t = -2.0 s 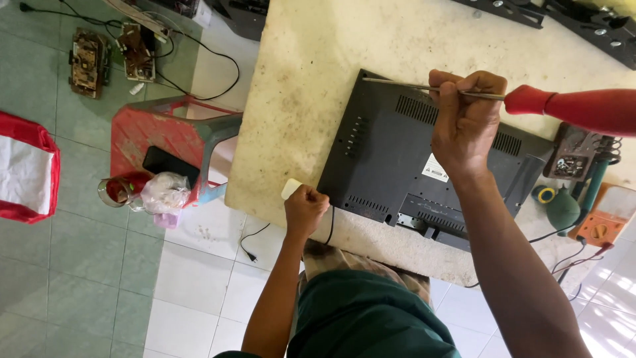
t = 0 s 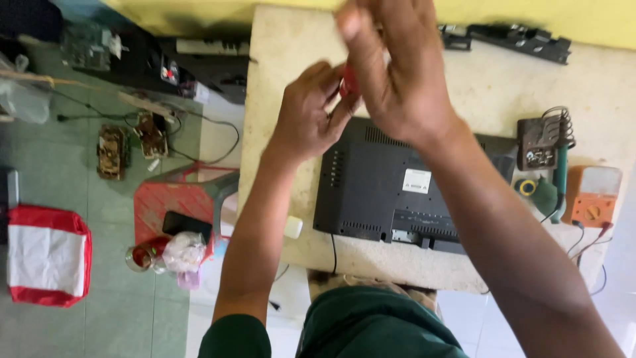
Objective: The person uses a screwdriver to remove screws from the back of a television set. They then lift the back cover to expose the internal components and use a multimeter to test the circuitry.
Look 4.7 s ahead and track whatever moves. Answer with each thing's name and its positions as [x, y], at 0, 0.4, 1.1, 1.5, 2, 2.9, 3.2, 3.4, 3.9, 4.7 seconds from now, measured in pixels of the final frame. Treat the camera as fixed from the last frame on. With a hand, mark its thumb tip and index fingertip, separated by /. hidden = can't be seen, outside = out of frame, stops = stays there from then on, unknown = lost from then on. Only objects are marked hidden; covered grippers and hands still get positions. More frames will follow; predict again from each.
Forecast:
long red-handled screwdriver: [349, 84] [355, 77] [356, 75] [358, 69] [354, 70] [351, 74] [375, 60] [402, 61] [460, 100] outside
left hand: [362, 92]/[351, 87] [364, 99]/[360, 94] [369, 102]/[357, 79] [366, 98]/[358, 56] [345, 92]/[338, 100] [343, 97]/[330, 101] [333, 121]/[325, 112] [339, 117]/[334, 111] [332, 113]/[330, 114] [429, 138]/[436, 143]

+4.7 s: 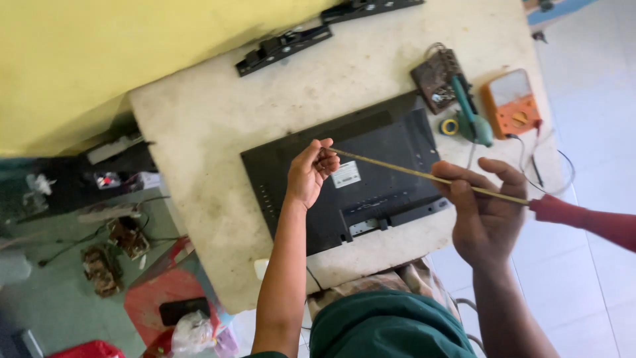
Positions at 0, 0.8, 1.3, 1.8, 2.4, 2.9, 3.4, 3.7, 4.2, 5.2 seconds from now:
long red-handled screwdriver: [547, 209] [559, 268] [520, 219] [512, 207] stops
teal soldering iron in brown stand: [444, 82] [444, 82] [444, 82] [444, 82] [440, 74] [459, 65] [458, 78] stops
left hand: [315, 143]/[329, 142] [433, 101]/[433, 97] [428, 104]/[422, 89] [345, 217]/[339, 207] [344, 228]/[338, 217] [335, 233]/[326, 225] [301, 246]/[289, 240] [292, 248]/[274, 242] [285, 236]/[276, 241] [293, 224]/[296, 235]
right hand: [459, 183]/[482, 167] [545, 232]/[546, 232] [501, 184]/[494, 182] [472, 110]/[486, 96] [431, 99]/[463, 56] [440, 89]/[480, 49] unknown

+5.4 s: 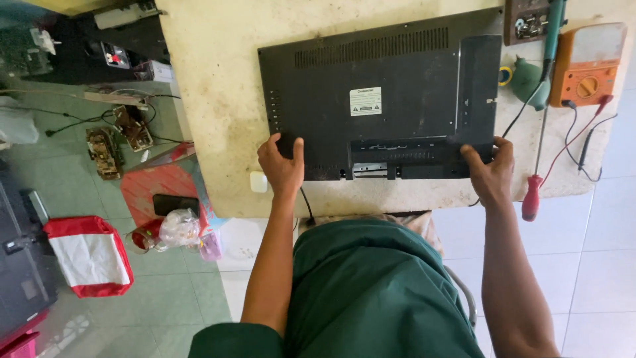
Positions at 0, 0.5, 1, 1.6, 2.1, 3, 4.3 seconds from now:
black TV back cover: [378, 100] [377, 106] [379, 102] [395, 60] [404, 48] outside outside
left hand: [300, 143]/[281, 140] [278, 147]/[264, 153] [260, 155]/[259, 155] [235, 104]/[231, 88] [228, 55]/[231, 95] outside outside
right hand: [465, 150]/[490, 142] [476, 132]/[480, 139] [496, 133]/[493, 139] [551, 78]/[550, 93] [577, 25]/[558, 45] outside unknown

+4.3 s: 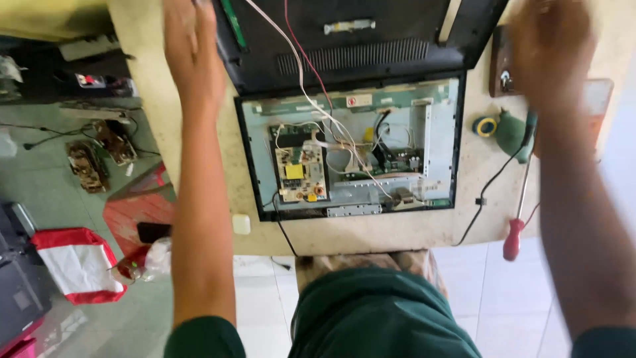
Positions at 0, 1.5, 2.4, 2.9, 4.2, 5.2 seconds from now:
small wired metal speaker: [404, 200] [407, 205] [409, 217] [430, 144] [415, 52] [415, 52]
left hand: [204, 14]/outside [289, 238]/[288, 226] [285, 239]/[285, 228] [291, 224]/[293, 209] [319, 261]/[320, 249] [316, 270]/[317, 258]

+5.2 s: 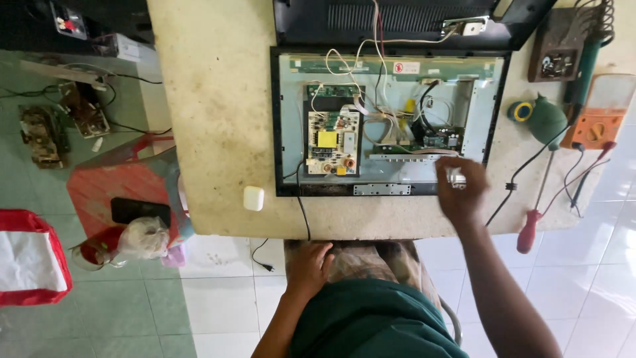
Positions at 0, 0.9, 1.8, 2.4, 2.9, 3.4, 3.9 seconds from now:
left hand: [332, 255]/[331, 244] [381, 244]/[380, 235] [421, 247]/[424, 246] [455, 169]/[447, 176] [415, 137]/[409, 130] [407, 150]/[404, 136] [408, 152]/[403, 131]
right hand: [445, 157]/[444, 159] [432, 272]/[428, 272] [400, 181]/[404, 169] [419, 136]/[433, 103] [422, 120]/[437, 92] [417, 128]/[435, 100] [416, 135]/[435, 97]

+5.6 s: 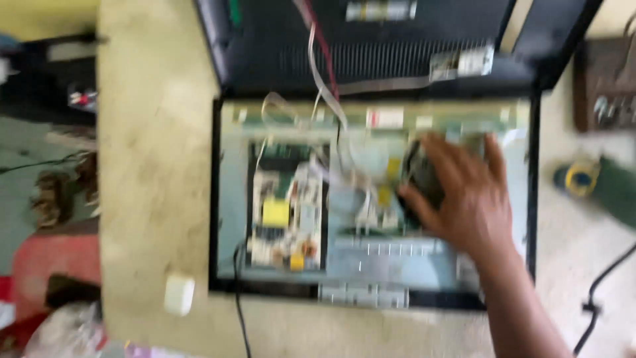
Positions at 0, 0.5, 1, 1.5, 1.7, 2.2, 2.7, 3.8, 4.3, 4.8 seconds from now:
TV body with circuit boards: [373, 199] [373, 199] [373, 199] [373, 199] [373, 199] [373, 199] [379, 194] [371, 207] [374, 210] [372, 218]
right hand: [401, 188]/[425, 137] [403, 176]/[427, 127] [394, 187]/[422, 138] [407, 180]/[428, 148] [408, 183]/[427, 155] [427, 184]/[435, 170] [507, 223]/[537, 204] [490, 214]/[542, 202] [496, 234]/[545, 210] [455, 298]/[496, 271]

